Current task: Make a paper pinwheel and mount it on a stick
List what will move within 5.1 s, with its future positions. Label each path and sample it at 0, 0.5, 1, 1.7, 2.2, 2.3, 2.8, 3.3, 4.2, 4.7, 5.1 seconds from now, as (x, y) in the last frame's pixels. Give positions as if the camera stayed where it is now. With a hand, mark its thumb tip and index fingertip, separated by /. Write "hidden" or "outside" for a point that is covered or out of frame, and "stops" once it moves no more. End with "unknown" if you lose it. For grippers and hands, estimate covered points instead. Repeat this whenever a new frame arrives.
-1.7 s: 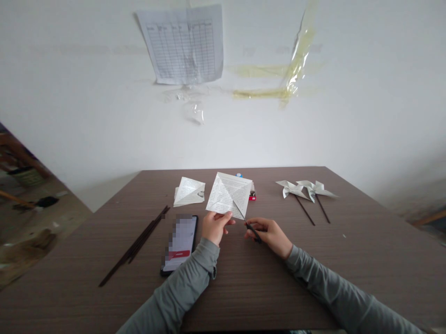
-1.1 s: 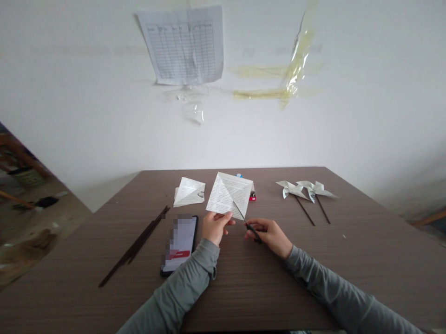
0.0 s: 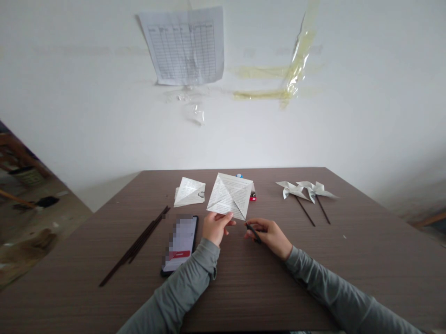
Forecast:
creased printed paper square: (231, 196) (232, 196) (232, 196) (232, 196) (225, 193) (225, 194) (241, 205) (245, 210) (245, 210) (245, 206) (245, 206)
black-handled scissors: (247, 225) (248, 226) (248, 225) (247, 224) (248, 226) (251, 224) (270, 204) (266, 208) stops
left hand: (235, 213)/(227, 214) (236, 214)/(228, 214) (235, 214)/(229, 214) (235, 214)/(227, 214) (230, 209)/(222, 210) (228, 209)/(222, 209) (236, 215)/(229, 217) (238, 217)/(232, 218) (241, 221)/(233, 224) (242, 213)/(230, 217) (237, 216)/(231, 215)
right hand: (240, 233)/(243, 227) (241, 233)/(242, 227) (240, 233)/(243, 228) (240, 232)/(243, 227) (243, 233)/(245, 228) (246, 232)/(246, 225) (263, 205)/(266, 201) (258, 212)/(263, 206) stops

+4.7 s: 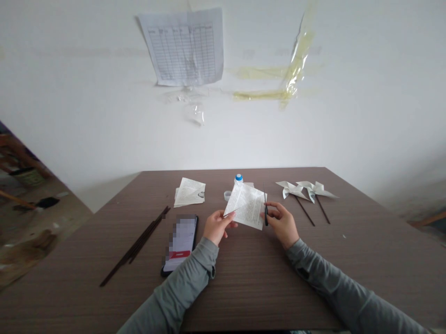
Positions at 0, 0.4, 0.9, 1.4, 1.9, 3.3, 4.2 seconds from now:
creased printed paper square: (245, 206) (245, 206) (244, 205) (242, 204) (226, 194) (218, 191) (218, 190)
black-handled scissors: (266, 210) (267, 208) (267, 206) (265, 209) (258, 219) (250, 231) (250, 230)
right hand: (255, 210)/(263, 207) (256, 209)/(264, 205) (255, 209)/(264, 204) (253, 210)/(262, 205) (252, 220)/(253, 216) (244, 239)/(247, 234) (244, 239)/(247, 233)

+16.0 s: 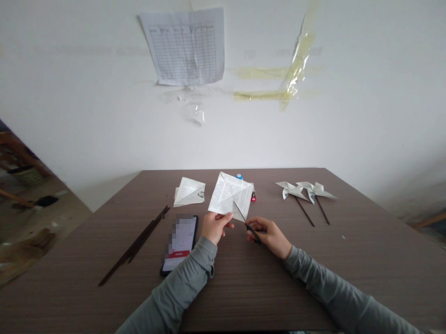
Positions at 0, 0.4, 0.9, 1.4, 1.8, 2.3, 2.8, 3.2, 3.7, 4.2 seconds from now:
creased printed paper square: (231, 196) (231, 196) (231, 196) (231, 196) (231, 196) (231, 195) (227, 196) (240, 208) (243, 210) (244, 206)
black-handled scissors: (247, 225) (247, 224) (247, 224) (247, 224) (248, 225) (247, 226) (259, 218) (264, 206) (262, 210) (263, 211)
left hand: (239, 214)/(230, 215) (238, 214)/(230, 216) (236, 215)/(230, 215) (236, 215)/(230, 215) (235, 215)/(229, 215) (234, 211)/(225, 214) (230, 205)/(222, 212) (237, 216)/(231, 219) (239, 214)/(231, 220) (244, 224)/(236, 221)
right hand: (239, 235)/(244, 227) (240, 235)/(244, 228) (240, 234)/(244, 228) (241, 234)/(245, 228) (240, 233)/(245, 228) (241, 235)/(244, 228) (252, 221)/(254, 214) (261, 212)/(262, 204) (259, 217)/(261, 209) (256, 214)/(262, 208)

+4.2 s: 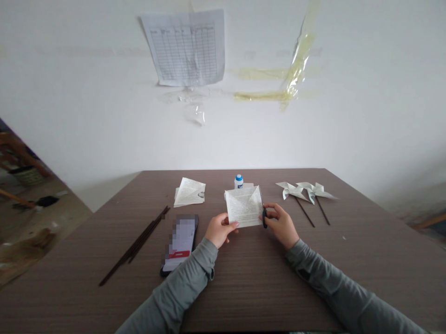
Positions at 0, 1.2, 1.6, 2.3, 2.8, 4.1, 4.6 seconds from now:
creased printed paper square: (244, 207) (244, 209) (244, 213) (243, 210) (243, 208) (220, 192) (218, 192)
black-handled scissors: (263, 212) (263, 211) (263, 210) (266, 207) (265, 208) (253, 225) (250, 231)
left hand: (244, 225)/(236, 221) (238, 217)/(233, 217) (239, 218)/(233, 219) (245, 225)/(240, 221) (243, 226)/(238, 221) (227, 210)/(220, 210) (227, 207)/(218, 208)
right hand: (256, 215)/(262, 209) (255, 214)/(262, 209) (257, 215)/(263, 209) (256, 210)/(265, 206) (254, 211)/(264, 206) (248, 230)/(249, 226) (243, 238)/(245, 233)

